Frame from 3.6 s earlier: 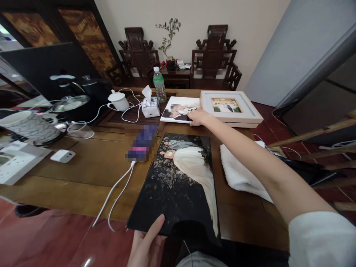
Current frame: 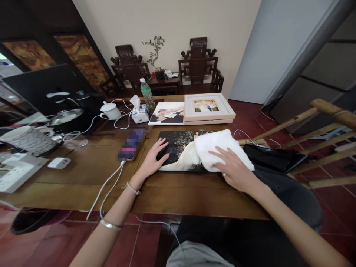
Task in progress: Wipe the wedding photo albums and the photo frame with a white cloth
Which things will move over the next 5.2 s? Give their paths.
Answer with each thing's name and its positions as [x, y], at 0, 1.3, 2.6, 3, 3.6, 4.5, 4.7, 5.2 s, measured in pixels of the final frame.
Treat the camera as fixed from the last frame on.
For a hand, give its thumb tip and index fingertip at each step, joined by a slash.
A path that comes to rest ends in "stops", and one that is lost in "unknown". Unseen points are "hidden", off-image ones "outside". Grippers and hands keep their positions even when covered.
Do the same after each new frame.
white cloth: [221, 151] [211, 133] [218, 149] [216, 148] [217, 149] [216, 140] [219, 164] [203, 126]
left hand: [169, 153]/[171, 143] [166, 148]/[169, 140] stops
right hand: [228, 171]/[212, 169] [214, 143]/[200, 140] [222, 167]/[207, 166] [221, 165]/[206, 163] [220, 168]/[206, 166] [219, 156]/[205, 153] [225, 185]/[211, 187] [205, 133]/[192, 133]

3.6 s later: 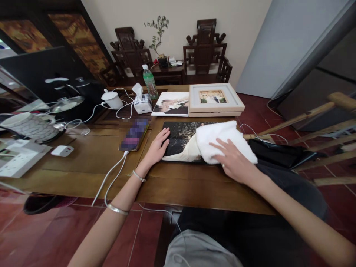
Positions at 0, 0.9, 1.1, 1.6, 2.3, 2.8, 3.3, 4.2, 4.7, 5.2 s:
white cloth: [224, 143] [222, 134] [226, 158] [210, 118] [206, 143] [199, 130] [196, 137] [198, 148] [184, 137] [206, 135]
left hand: [170, 140]/[173, 131] [170, 139]/[173, 131] [170, 139]/[173, 131] [170, 139]/[173, 131] [169, 139]/[172, 130] [168, 139]/[172, 130] [168, 139]/[172, 130] [168, 139]/[172, 130] [160, 134]/[165, 123] [170, 138]/[172, 131]
right hand: [226, 162]/[211, 160] [225, 150]/[210, 146] [230, 180]/[216, 180] [211, 126]/[198, 125] [206, 161]/[191, 158] [196, 142]/[184, 139] [194, 152]/[181, 150] [193, 166]/[183, 165] [178, 152]/[168, 151] [206, 150]/[191, 148]

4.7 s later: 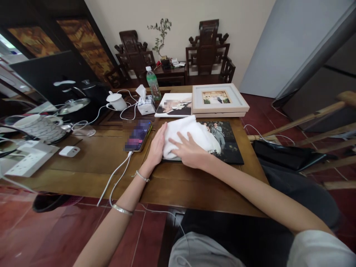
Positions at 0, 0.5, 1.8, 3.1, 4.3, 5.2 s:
white cloth: [188, 138] [210, 136] [231, 158] [214, 132] [201, 122] [196, 125]
left hand: [164, 136]/[169, 124] [174, 139]/[176, 132] stops
right hand: [182, 154]/[171, 152] [210, 152]/[195, 149] [239, 182]/[221, 182] [215, 145]/[199, 141] [200, 133]/[187, 129] [194, 137]/[180, 132]

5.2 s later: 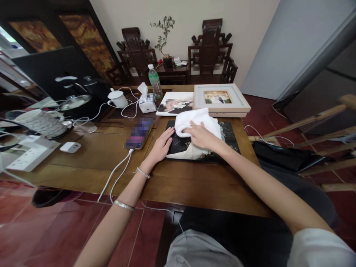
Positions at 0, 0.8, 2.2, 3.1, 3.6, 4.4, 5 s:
white cloth: [197, 124] [212, 139] [186, 123] [227, 145] [225, 123] [216, 126] [220, 161]
right hand: [195, 136]/[180, 131] [212, 155]/[194, 149] [177, 130]/[167, 129] [235, 166]/[217, 166] [227, 135]/[213, 132] [217, 138]/[202, 136] [225, 185]/[209, 184]

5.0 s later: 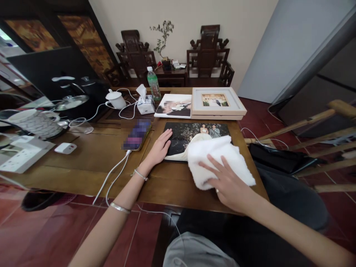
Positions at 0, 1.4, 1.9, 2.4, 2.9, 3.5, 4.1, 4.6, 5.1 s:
white cloth: [217, 162] [197, 137] [196, 135] [204, 141] [188, 146] [194, 126] [221, 125] [227, 160] [219, 123]
left hand: [171, 141]/[175, 133] [170, 140]/[175, 132] [171, 140]/[175, 133] [171, 140]/[175, 133] [168, 137]/[170, 127] [171, 140]/[174, 133] stops
right hand: [222, 187]/[206, 186] [196, 151]/[182, 148] [191, 149]/[179, 147] [203, 157]/[188, 154] [189, 164]/[178, 169] [190, 136]/[178, 132] [222, 135]/[208, 132] [234, 184]/[217, 183] [223, 134]/[209, 132]

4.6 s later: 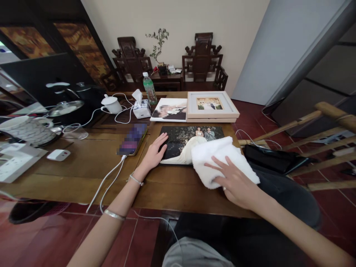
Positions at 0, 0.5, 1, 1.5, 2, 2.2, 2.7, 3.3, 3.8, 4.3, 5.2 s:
white cloth: [222, 162] [213, 126] [220, 169] [209, 123] [218, 170] [211, 155] [202, 127] [200, 153] [192, 127] [195, 163] [192, 153]
right hand: [229, 185]/[212, 185] [218, 137]/[204, 135] [229, 192]/[210, 193] [215, 130]/[203, 131] [224, 197]/[209, 198] [214, 173]/[197, 171] [201, 138]/[189, 135] [200, 170]/[184, 167] [190, 137]/[179, 134] [190, 184]/[178, 184] [186, 172]/[177, 170]

